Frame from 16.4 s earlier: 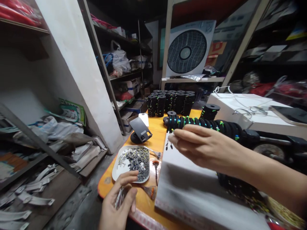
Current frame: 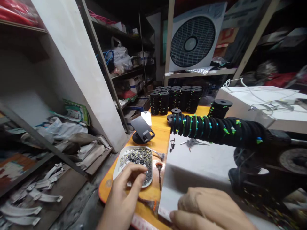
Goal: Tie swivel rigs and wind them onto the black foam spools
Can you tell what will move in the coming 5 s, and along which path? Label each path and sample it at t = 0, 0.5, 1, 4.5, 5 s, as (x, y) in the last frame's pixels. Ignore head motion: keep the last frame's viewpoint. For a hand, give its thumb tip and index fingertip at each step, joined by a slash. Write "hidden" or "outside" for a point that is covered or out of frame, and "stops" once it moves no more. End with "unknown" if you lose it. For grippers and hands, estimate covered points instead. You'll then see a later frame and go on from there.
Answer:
left hand: (145, 176)/(150, 178) (143, 173)/(154, 170) (153, 153)/(158, 156) unknown

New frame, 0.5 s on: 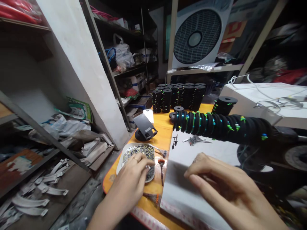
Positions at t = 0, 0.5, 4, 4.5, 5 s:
left hand: (145, 169)/(156, 166) (155, 150)/(160, 153) unknown
right hand: (190, 179)/(190, 187) (195, 172)/(196, 185) unknown

